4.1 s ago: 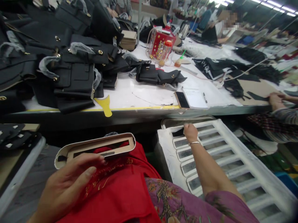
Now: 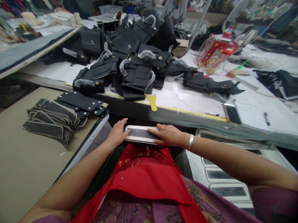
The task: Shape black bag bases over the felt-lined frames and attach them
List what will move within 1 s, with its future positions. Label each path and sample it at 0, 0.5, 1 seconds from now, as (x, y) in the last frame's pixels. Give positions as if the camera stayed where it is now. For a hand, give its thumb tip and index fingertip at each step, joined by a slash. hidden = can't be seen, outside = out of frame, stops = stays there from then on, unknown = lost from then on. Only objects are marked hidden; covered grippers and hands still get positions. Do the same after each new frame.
black bag body with beige lining: (145, 144) (142, 144) (142, 127)
left hand: (129, 130)/(127, 119) (133, 129)/(141, 133) (123, 122)/(129, 126)

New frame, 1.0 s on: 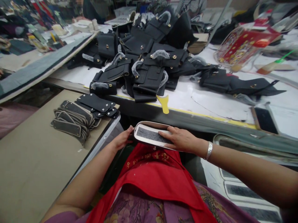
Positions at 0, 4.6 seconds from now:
black bag body with beige lining: (153, 132) (160, 136)
white base frame with gray felt strip: (154, 136) (160, 137)
left hand: (134, 125)/(140, 130) (136, 131)/(133, 135)
right hand: (165, 145)/(159, 133) (195, 134)/(189, 142)

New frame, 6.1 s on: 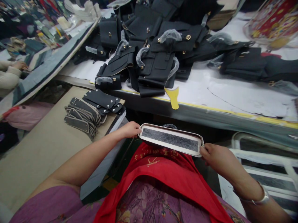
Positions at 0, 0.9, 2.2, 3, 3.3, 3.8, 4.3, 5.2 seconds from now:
black bag body with beige lining: (171, 139) (171, 137) (168, 133) (167, 131) (168, 134) (169, 133) (172, 136) (175, 140)
white base frame with gray felt strip: (170, 140) (169, 138) (166, 137) (165, 133) (167, 136) (169, 136) (172, 139) (175, 142)
left hand: (141, 131)/(139, 136) (142, 127)/(137, 131) (188, 158)/(195, 146) (190, 161)/(196, 144) (140, 126)/(136, 127) (146, 128)/(139, 128) (179, 133)/(183, 130) (177, 136)/(180, 137)
right hand: (199, 147)/(205, 157) (199, 145)/(202, 155) (201, 141)/(203, 152) (194, 139)/(201, 148) (191, 141)/(201, 150) (195, 139)/(203, 150) (196, 135)/(193, 134) (198, 141)/(197, 141)

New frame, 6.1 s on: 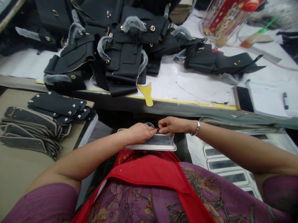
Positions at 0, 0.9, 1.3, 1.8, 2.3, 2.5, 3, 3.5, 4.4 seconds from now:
black bag body with beige lining: (149, 138) (143, 138) (143, 137) (143, 139) (144, 136) (144, 136) (145, 134) (144, 131) (142, 131)
white base frame with gray felt strip: (150, 141) (143, 140) (143, 137) (143, 140) (144, 138) (144, 139) (145, 136) (144, 134) (142, 133)
left hand: (151, 135)/(154, 134) (122, 136)/(130, 133) (122, 135)/(129, 131) (153, 152)/(155, 149) (153, 146)/(152, 146) (153, 146)/(152, 147) (153, 142)/(152, 144) (144, 140)/(143, 133) (127, 138)/(130, 140)
right hand: (159, 133)/(163, 131) (129, 132)/(134, 130) (153, 130)/(157, 130) (167, 153)/(165, 151) (166, 146)/(173, 145) (166, 146)/(166, 156) (162, 144)/(159, 150) (153, 140)/(149, 145) (128, 139)/(124, 146)

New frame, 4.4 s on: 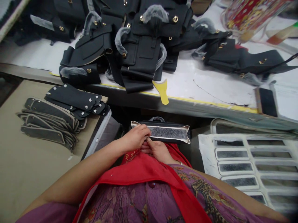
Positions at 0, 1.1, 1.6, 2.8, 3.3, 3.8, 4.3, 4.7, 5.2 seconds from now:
black bag body with beige lining: (161, 130) (164, 142) (162, 140) (171, 144) (169, 147) (166, 145) (167, 143) (163, 142) (161, 143)
white base frame with gray felt strip: (161, 133) (165, 140) (162, 137) (171, 141) (169, 145) (166, 142) (168, 140) (162, 139) (162, 140)
yellow plastic scraper: (162, 91) (161, 87) (215, 111) (193, 135) (193, 140) (191, 137) (173, 125) (204, 131) (196, 144)
left hand: (146, 136)/(149, 138) (162, 152)/(161, 137) (188, 153)/(187, 129) (199, 124)/(192, 132) (193, 134)/(185, 139) (186, 134)/(181, 136) (170, 137)/(165, 130) (188, 159)/(183, 131) (187, 150)/(195, 132)
right hand: (146, 138)/(142, 144) (158, 101)/(166, 88) (228, 119)/(218, 120) (193, 126)/(194, 130) (192, 132)/(193, 135) (183, 131)/(186, 132) (165, 130)/(169, 127) (207, 125)/(207, 126) (208, 144)/(195, 146)

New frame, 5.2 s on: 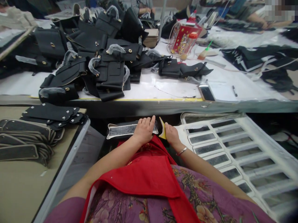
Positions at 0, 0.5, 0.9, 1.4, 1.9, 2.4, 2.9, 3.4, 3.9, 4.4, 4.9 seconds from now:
yellow plastic scraper: (163, 130) (161, 133) (159, 132) (157, 132) (155, 128) (153, 119) (127, 119) (119, 120) (115, 118) stops
left hand: (153, 133)/(154, 116) (152, 132)/(152, 116) (152, 131)/(154, 113) (149, 131)/(156, 119) (154, 134)/(153, 114) (132, 125)/(129, 112) (98, 126)/(110, 122) (98, 126)/(110, 124) (97, 127)/(112, 123) (96, 126)/(114, 124) unknown
right hand: (165, 123)/(161, 130) (161, 125)/(162, 130) (159, 124)/(162, 129) (158, 124)/(160, 128) (155, 121)/(158, 123) (149, 113)/(154, 115) (114, 117)/(122, 117) (107, 119)/(116, 120) (104, 120)/(112, 120) (104, 122)/(111, 121) (105, 124)/(111, 123)

